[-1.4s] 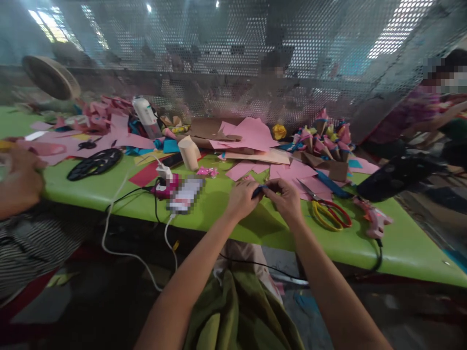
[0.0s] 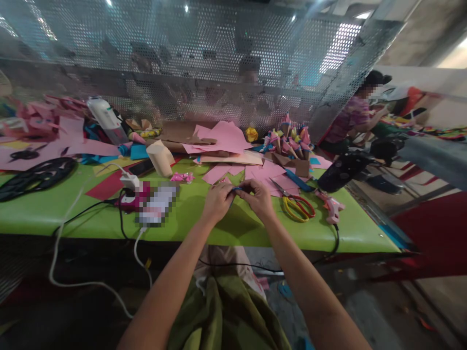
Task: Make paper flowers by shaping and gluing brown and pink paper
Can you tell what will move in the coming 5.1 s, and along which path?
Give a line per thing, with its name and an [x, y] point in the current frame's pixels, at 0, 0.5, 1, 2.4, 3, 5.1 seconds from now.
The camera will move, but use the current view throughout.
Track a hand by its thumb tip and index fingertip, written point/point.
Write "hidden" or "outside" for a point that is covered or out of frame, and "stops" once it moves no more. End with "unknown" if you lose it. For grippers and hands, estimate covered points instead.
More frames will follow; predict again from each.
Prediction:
blue paper flower: [235, 191] [234, 191] [235, 189] [198, 170] stops
left hand: [233, 192]/[237, 192] [233, 192]/[237, 193] [234, 190]/[235, 192] [233, 176]/[238, 173] [243, 186]/[244, 184] unknown
right hand: [235, 191]/[237, 190] [236, 190]/[240, 189] [237, 188]/[240, 185] [243, 183]/[246, 182] [247, 179]/[247, 186] [186, 219]/[189, 182]

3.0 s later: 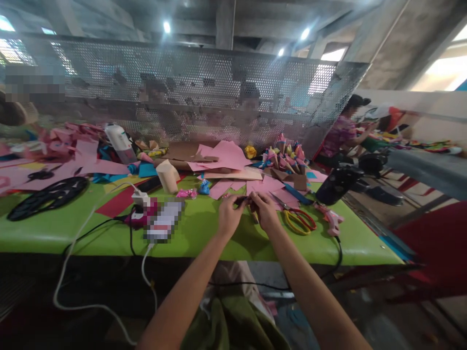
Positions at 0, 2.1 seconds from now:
right hand: [250, 194]/[250, 201] [196, 232]/[198, 198]

